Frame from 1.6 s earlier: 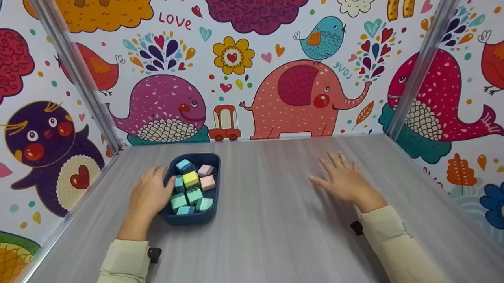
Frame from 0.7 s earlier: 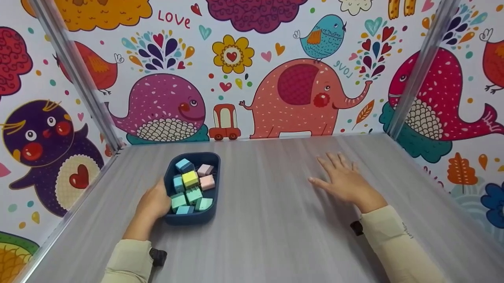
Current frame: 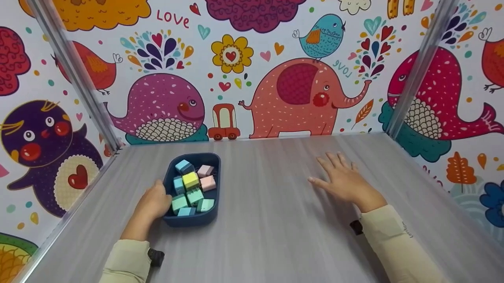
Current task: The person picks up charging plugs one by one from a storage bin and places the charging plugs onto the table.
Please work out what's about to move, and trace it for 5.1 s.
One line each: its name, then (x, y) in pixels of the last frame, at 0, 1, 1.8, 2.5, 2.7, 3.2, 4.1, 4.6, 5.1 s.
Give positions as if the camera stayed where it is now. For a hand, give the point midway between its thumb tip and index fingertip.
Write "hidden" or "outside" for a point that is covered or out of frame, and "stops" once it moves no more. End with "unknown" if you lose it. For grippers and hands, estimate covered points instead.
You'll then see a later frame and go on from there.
dark blue storage bin: (191, 189) (200, 192) (208, 194) (217, 197) (220, 197) (225, 198) (235, 201) stops
left hand: (163, 191) (170, 191) (179, 192) (189, 194) (191, 195) (196, 195) (205, 199) stops

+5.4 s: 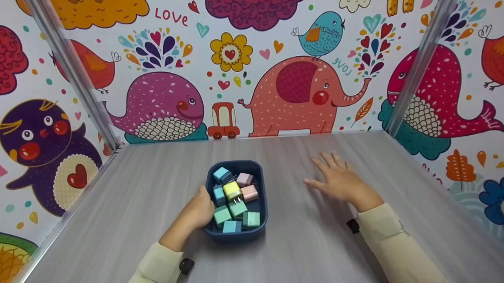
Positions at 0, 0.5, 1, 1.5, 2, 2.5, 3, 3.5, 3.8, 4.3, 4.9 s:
green charging plug: (251, 219) (251, 219) (251, 219) (251, 219) (251, 219) (248, 219) (247, 219) (244, 216) (245, 212) (248, 203) (264, 182)
right hand: (308, 174) (289, 175) (260, 186) (244, 203) (245, 218) (245, 222) (246, 219) (243, 218) (242, 216) (243, 209) (258, 187)

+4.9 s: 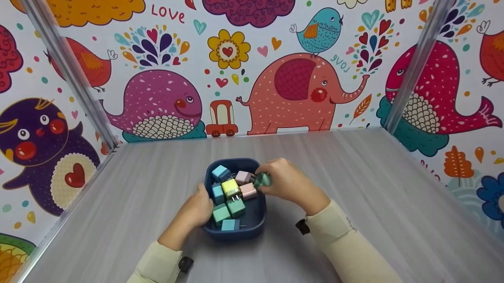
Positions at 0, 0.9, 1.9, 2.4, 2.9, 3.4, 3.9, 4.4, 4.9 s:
green charging plug: (262, 180) (280, 172) (282, 183) (283, 187) (283, 186) (283, 184) stops
right hand: (257, 185) (275, 178) (281, 183) (284, 187) (286, 185) (288, 185) (288, 180) stops

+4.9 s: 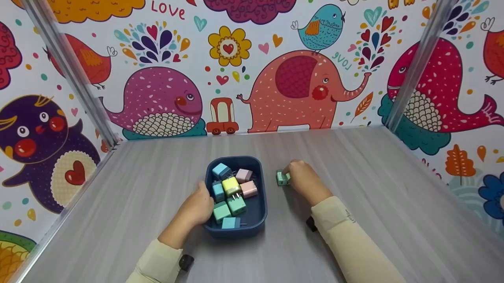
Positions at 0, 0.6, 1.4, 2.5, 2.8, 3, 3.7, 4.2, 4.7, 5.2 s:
yellow charging plug: (231, 186) (231, 186) (231, 186) (231, 186) (231, 186) (231, 186) (233, 190) (236, 191) (239, 190) (237, 195)
right hand: (288, 178) (289, 178) (286, 175) (257, 184) (246, 189) (236, 190) (230, 196) (232, 199) (234, 195) (233, 199)

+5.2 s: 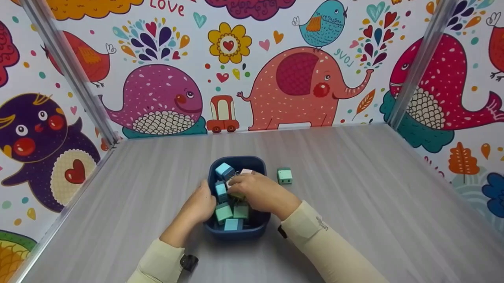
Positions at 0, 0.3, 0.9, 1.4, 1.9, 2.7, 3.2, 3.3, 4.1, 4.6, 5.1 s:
yellow charging plug: (238, 194) (240, 193) (242, 191) (247, 183) (256, 173) (288, 161) (297, 163) (298, 164) (298, 171) (298, 172) (301, 175)
right hand: (234, 198) (237, 197) (242, 193) (243, 188) (252, 178) (284, 166) (296, 165) (298, 166) (299, 177) stops

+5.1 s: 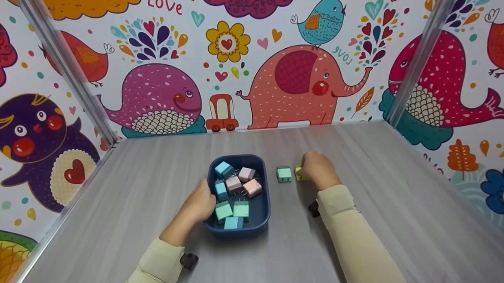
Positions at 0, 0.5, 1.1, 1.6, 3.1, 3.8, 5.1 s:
right hand: (300, 175) (299, 174) (300, 174) (299, 175) (277, 163) (247, 186) (245, 194)

